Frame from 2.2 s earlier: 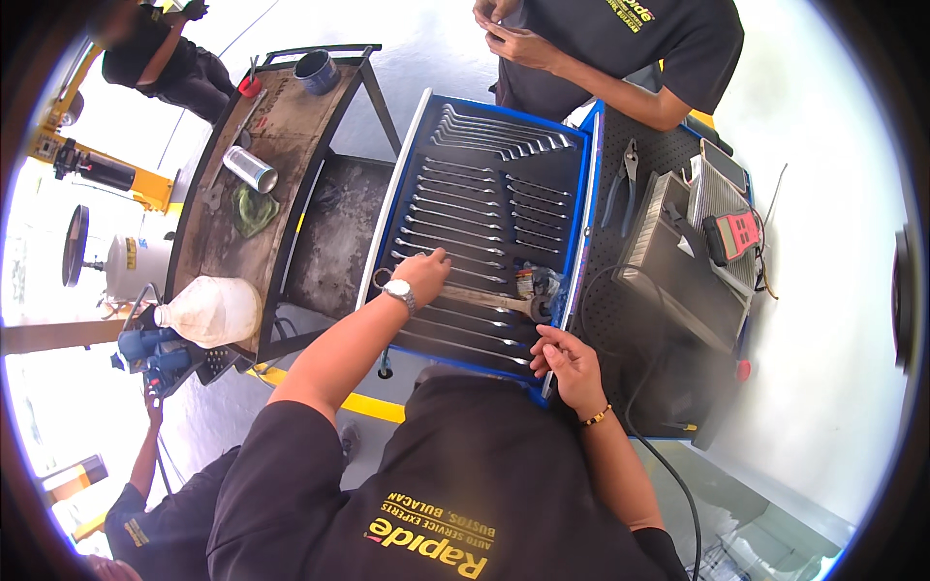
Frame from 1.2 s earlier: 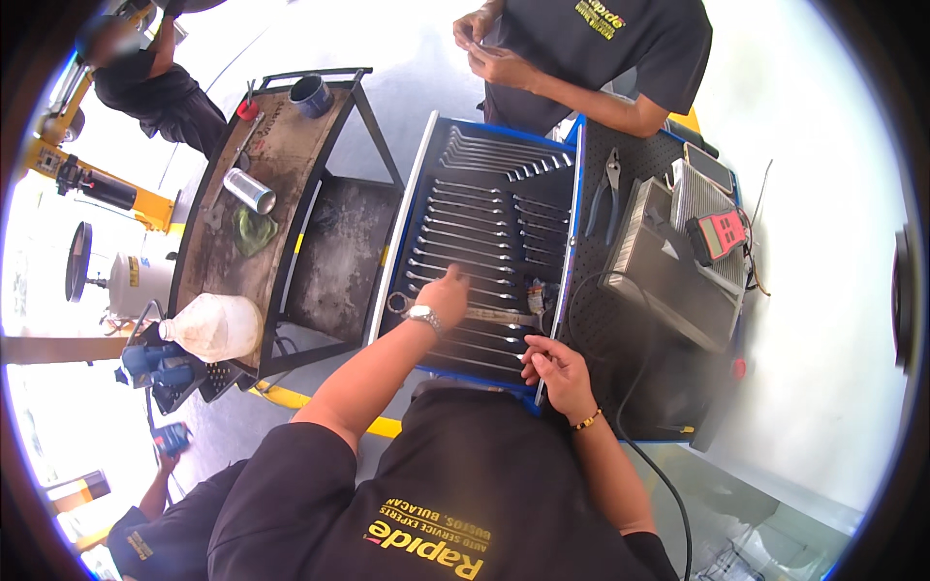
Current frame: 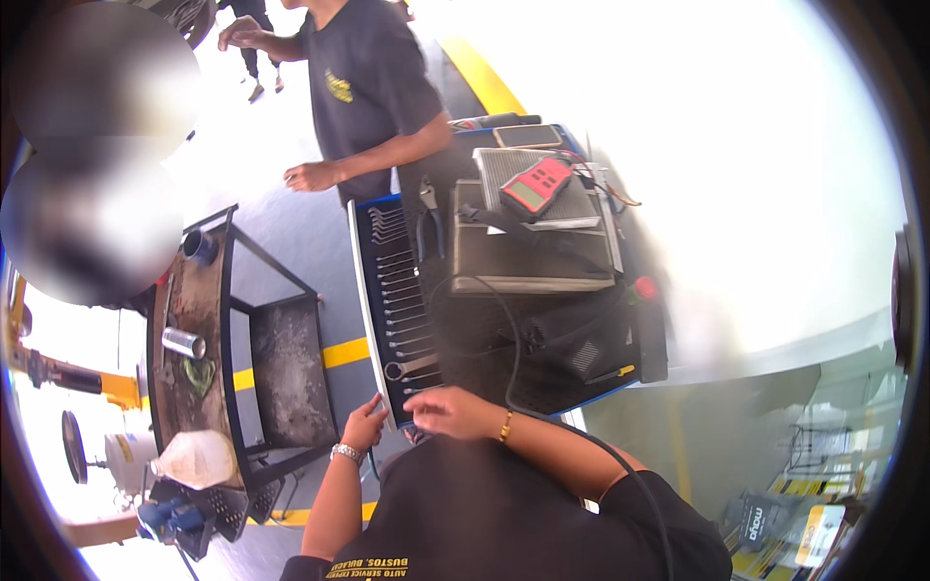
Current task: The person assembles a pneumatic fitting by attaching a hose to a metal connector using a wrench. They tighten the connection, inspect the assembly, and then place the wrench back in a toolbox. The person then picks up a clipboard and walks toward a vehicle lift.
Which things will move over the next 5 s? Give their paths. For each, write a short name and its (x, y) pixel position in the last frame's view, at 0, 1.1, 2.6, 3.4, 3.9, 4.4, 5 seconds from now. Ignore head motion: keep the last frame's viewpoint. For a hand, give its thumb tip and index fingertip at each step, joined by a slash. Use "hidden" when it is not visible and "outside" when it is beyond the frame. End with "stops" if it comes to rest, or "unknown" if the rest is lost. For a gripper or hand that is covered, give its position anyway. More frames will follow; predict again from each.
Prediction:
blue air hose with metal coupler: (411, 434) (410, 446) (468, 351) (394, 325) (503, 354) (492, 346) (486, 443)
black waist bag with buckle strap: (564, 349) (564, 349) (564, 349) (564, 349) (571, 351) (566, 354) (569, 383)
left hand: (386, 412)/(380, 397) (426, 436)/(421, 425) (469, 384)/(469, 388) (418, 334)/(431, 333) (506, 370)/(470, 357) (493, 381)/(490, 376) (475, 468)/(467, 446)
right hand: (420, 422)/(410, 411) (486, 448)/(463, 425) (571, 425)/(557, 400) (539, 428)/(515, 414) (618, 279)/(632, 278) (625, 290)/(626, 281) (623, 320)/(640, 325)

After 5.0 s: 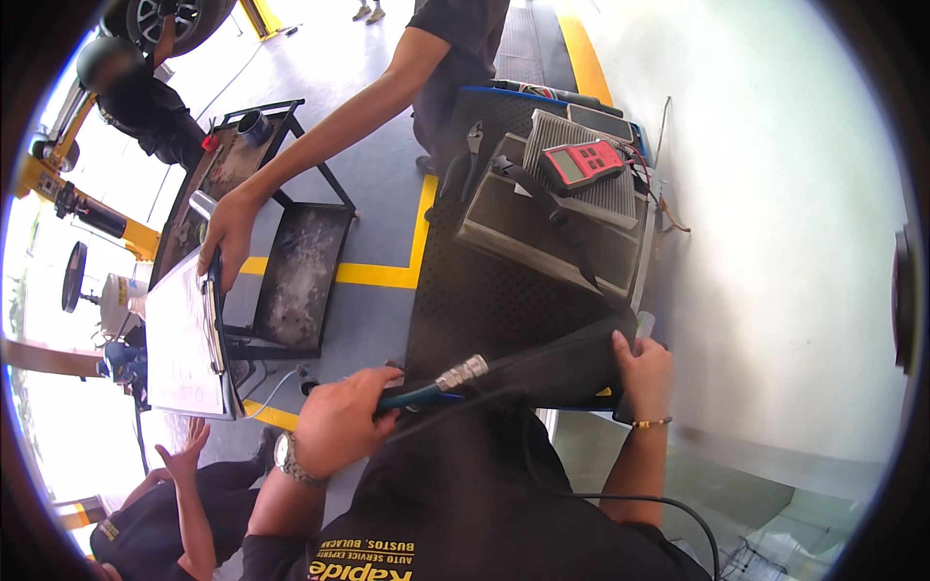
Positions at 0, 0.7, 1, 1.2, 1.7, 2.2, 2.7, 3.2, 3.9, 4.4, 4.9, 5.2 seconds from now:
blue air hose with metal coupler: (418, 394) (374, 377) (353, 380) (336, 374) (311, 360) (226, 396) (185, 367) (187, 353) (257, 288) (326, 311) (354, 309) (354, 304)
black waist bag with buckle strap: (535, 375) (492, 360) (494, 355) (499, 337) (526, 332) (545, 345) (591, 342) (545, 305) (414, 399) (384, 412) (401, 397) (413, 401)
left hand: (392, 411)/(394, 385) (379, 411)/(369, 395) (361, 401)/(347, 392) (342, 391)/(334, 390) (323, 379)/(322, 383) (263, 439)/(259, 412) (230, 443)/(223, 391) (229, 425)/(217, 360) (279, 331)/(289, 273) (298, 402)/(361, 319) (349, 355)/(377, 350) (360, 338)/(382, 344)
right hand: (621, 338)/(638, 353) (605, 272)/(607, 262) (616, 260)/(619, 258) (646, 246)/(648, 232) (647, 175)/(649, 168) (792, 215)/(796, 213) (798, 164)/(800, 192) (740, 147)/(745, 137) (676, 106)/(736, 35) (424, 296)/(367, 275) (432, 288)/(369, 289) (432, 307)/(389, 320)

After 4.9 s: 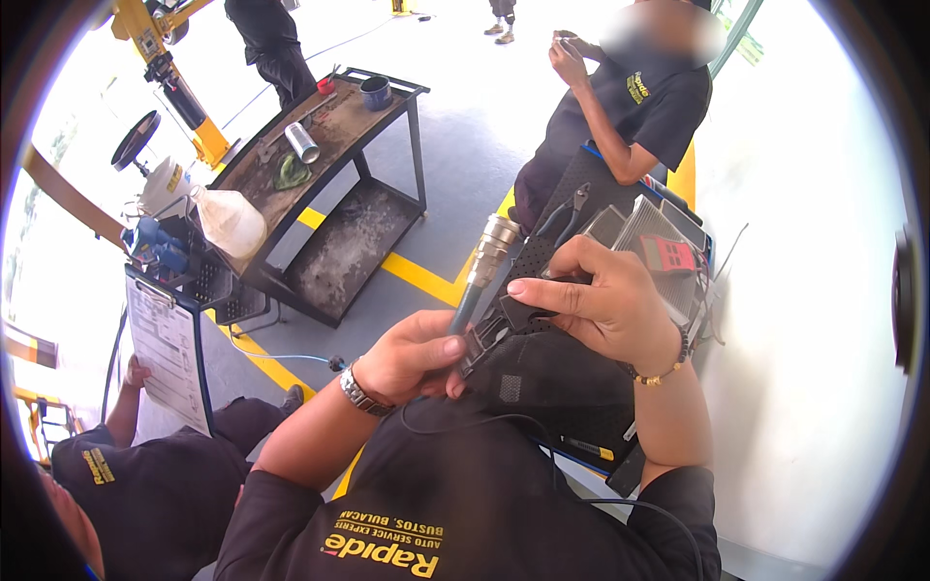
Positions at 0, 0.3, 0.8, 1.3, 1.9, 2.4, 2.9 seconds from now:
blue air hose with metal coupler: (469, 301) (466, 296) (453, 306) (455, 303) (465, 394) (402, 560) outside
black waist bag with buckle strap: (545, 385) (545, 394) (539, 390) (535, 396) (557, 402) (563, 456) outside
left hand: (450, 338)/(471, 345) (460, 328)/(475, 341) (447, 345)/(462, 353) (453, 341)/(463, 353) (472, 431)/(465, 427) (432, 570)/(413, 562) outside
right hand: (548, 311)/(515, 290) (541, 326)/(511, 323) (537, 322)/(507, 312) (522, 348)/(486, 336) (669, 320)/(696, 291) (663, 390)/(651, 383) (720, 567)/(734, 529)

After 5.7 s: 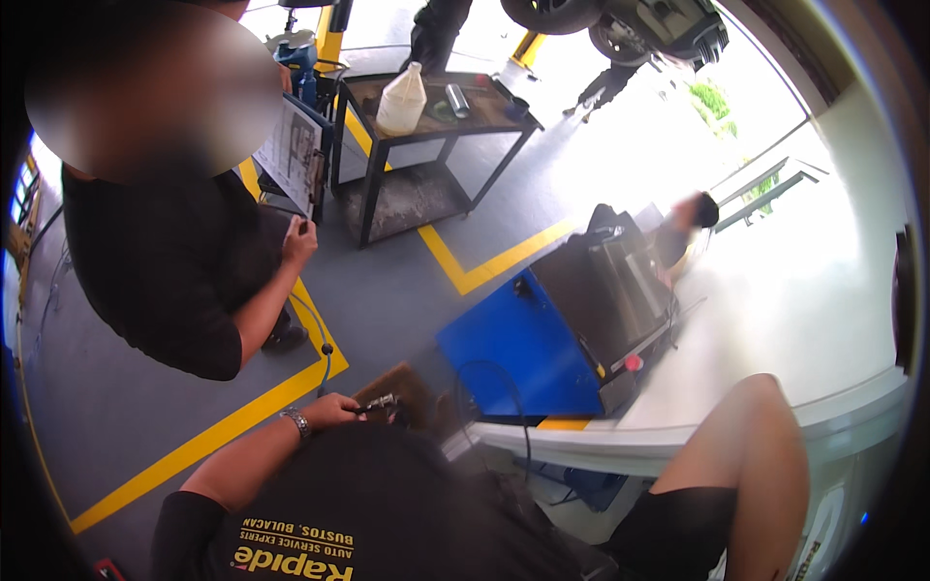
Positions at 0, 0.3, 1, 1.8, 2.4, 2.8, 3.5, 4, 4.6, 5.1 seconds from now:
blue air hose with metal coupler: (363, 410) (376, 406) (364, 420) (378, 398) (385, 392) (388, 391) (376, 392) (233, 343) (177, 183) (134, 127)
yellow and black utility knife: (593, 360) (593, 360) (593, 360) (587, 355) (606, 333) (606, 341) hidden hidden hidden hidden
left hand: (360, 423)/(362, 423) (376, 415)/(378, 412) (365, 429)/(364, 428) (384, 407)/(381, 410) (391, 401)/(386, 406) (396, 400)/(391, 404) (379, 411)/(380, 396) (185, 380)/(175, 377) (82, 323)/(79, 321) (50, 169)/(62, 167)

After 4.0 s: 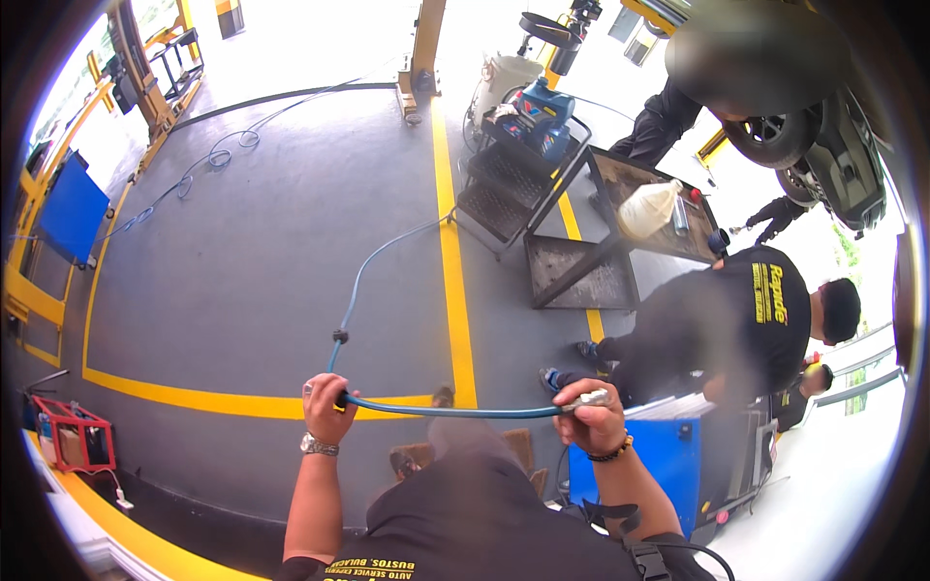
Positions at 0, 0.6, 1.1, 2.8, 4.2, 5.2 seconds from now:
blue air hose with metal coupler: (472, 413) (433, 187) (369, 80) outside (478, 2) outside
left hand: (355, 395)/(346, 389) (218, 250)/(215, 245) (231, 65)/(246, 70) outside outside outside
right hand: (581, 409)/(559, 399) (586, 138)/(565, 141) (496, 89)/(486, 93) (495, 31)/(492, 33) (493, 2)/(494, 2) (525, 4)/(525, 6)

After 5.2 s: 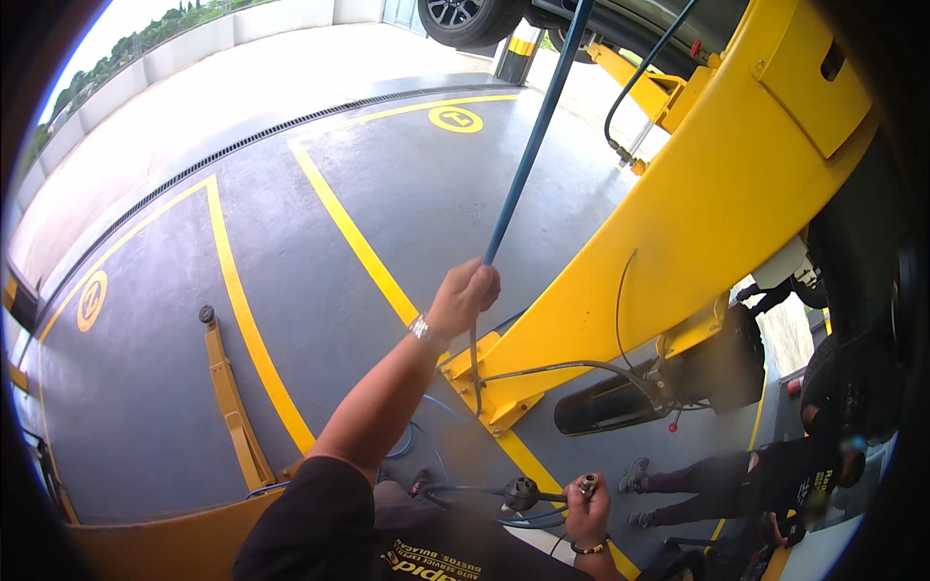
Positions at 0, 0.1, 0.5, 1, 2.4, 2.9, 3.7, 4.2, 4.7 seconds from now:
blue air hose with metal coupler: (501, 494) (493, 485) (460, 493) (447, 513) (482, 504) (492, 515) (580, 432) (497, 509) (457, 453)
left hand: (483, 267)/(492, 291) (454, 329)/(453, 339) (408, 396)/(399, 409) (444, 331)/(430, 348) (442, 356)/(432, 375) (436, 330)/(425, 349) (444, 370)/(431, 389) (415, 373)/(410, 389) (553, 269)/(544, 216)
right hand: (572, 485)/(576, 489) (566, 483)/(569, 488) (519, 494)/(526, 502) (508, 512)/(515, 522) (526, 501)/(538, 509) (595, 493)/(585, 505) (694, 505)/(690, 500) (594, 477)/(586, 484) (533, 468)/(534, 467)

